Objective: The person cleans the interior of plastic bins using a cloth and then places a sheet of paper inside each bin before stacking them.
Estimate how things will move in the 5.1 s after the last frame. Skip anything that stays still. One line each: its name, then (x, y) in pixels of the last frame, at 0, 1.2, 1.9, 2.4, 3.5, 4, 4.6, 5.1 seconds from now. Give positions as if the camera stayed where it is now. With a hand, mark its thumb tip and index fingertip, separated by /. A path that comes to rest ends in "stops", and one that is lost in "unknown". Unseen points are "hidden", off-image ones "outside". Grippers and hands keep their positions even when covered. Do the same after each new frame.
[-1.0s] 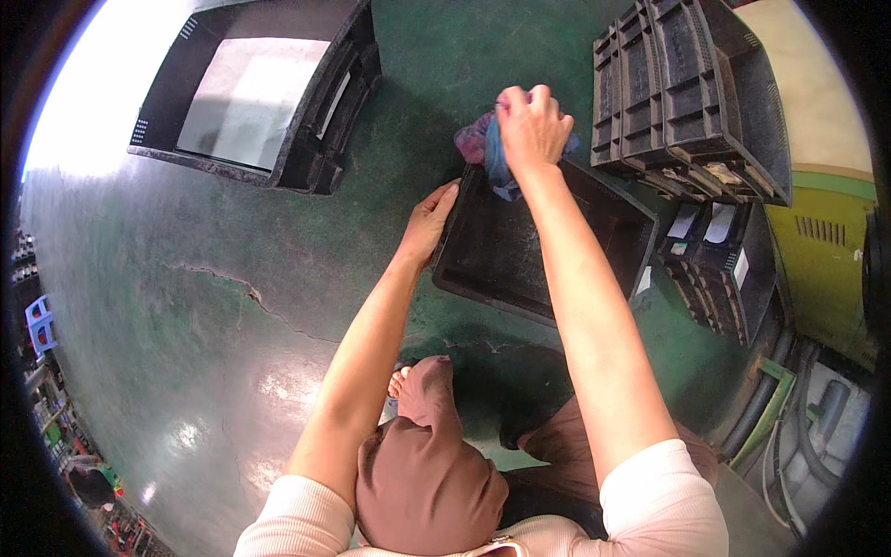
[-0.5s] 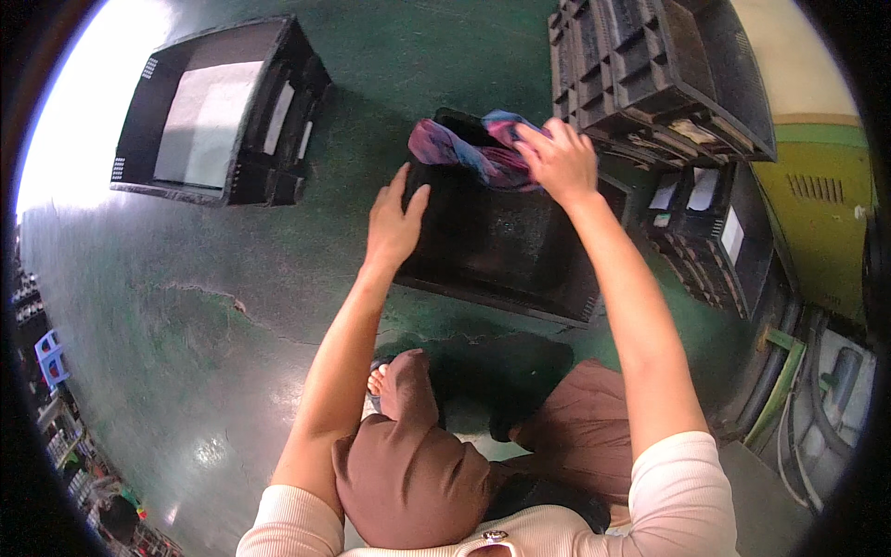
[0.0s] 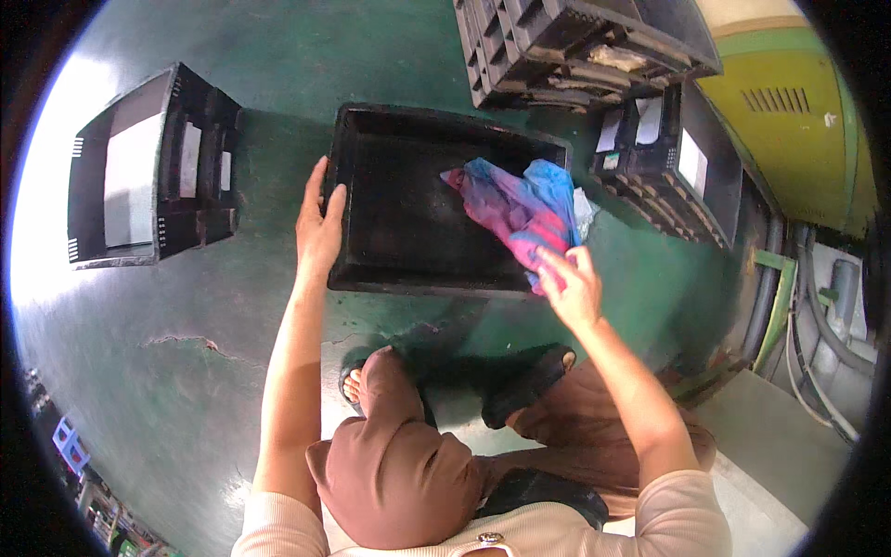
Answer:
pink and blue cloth: (522, 212) (408, 170) (515, 194) (347, 266) (579, 389) (616, 383) (714, 369) (571, 492)
empty black plastic bin: (439, 202) (392, 197) (404, 203) (392, 240) outside outside (323, 143) (323, 236)
left hand: (345, 189)/(326, 161) (331, 190)/(313, 158) (334, 193)/(316, 155) (321, 208)/(297, 170) (528, 284)/(561, 270) (459, 141)/(431, 105) (318, 312)/(317, 276) (419, 440)/(427, 410)
right hand: (546, 265)/(546, 244) (423, 190)/(410, 174) (521, 220)/(516, 204) (351, 285)/(343, 259) (622, 456)/(612, 417) (660, 384)/(685, 358) (777, 389)/(792, 335) (693, 517)/(690, 454)

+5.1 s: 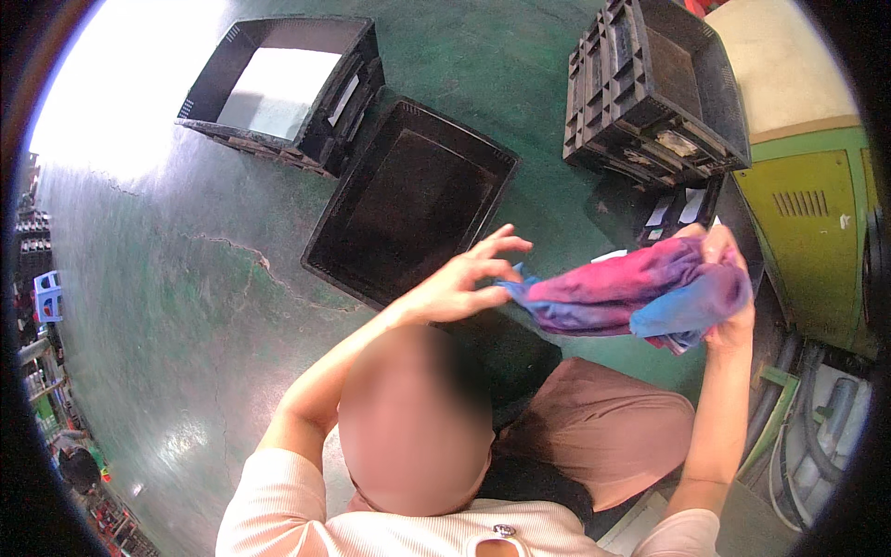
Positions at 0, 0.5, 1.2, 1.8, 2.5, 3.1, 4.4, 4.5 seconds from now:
pink and blue cloth: (633, 292) (472, 213) (483, 212) (480, 204) (474, 197) (473, 213) (381, 146) (373, 155)
left hand: (501, 301)/(516, 278) (407, 154)/(410, 150) (434, 155)/(436, 157) (474, 162)/(474, 152) (485, 185)/(492, 167) (475, 202)/(484, 188) (315, 196)/(314, 193) (313, 197)/(313, 194)
right hand: (718, 287)/(702, 262) (523, 236)/(518, 220) (520, 233)/(520, 215) (484, 207)/(489, 189) (472, 196)/(482, 183) (468, 204)/(477, 188) (367, 172)/(384, 151) (361, 181)/(377, 160)

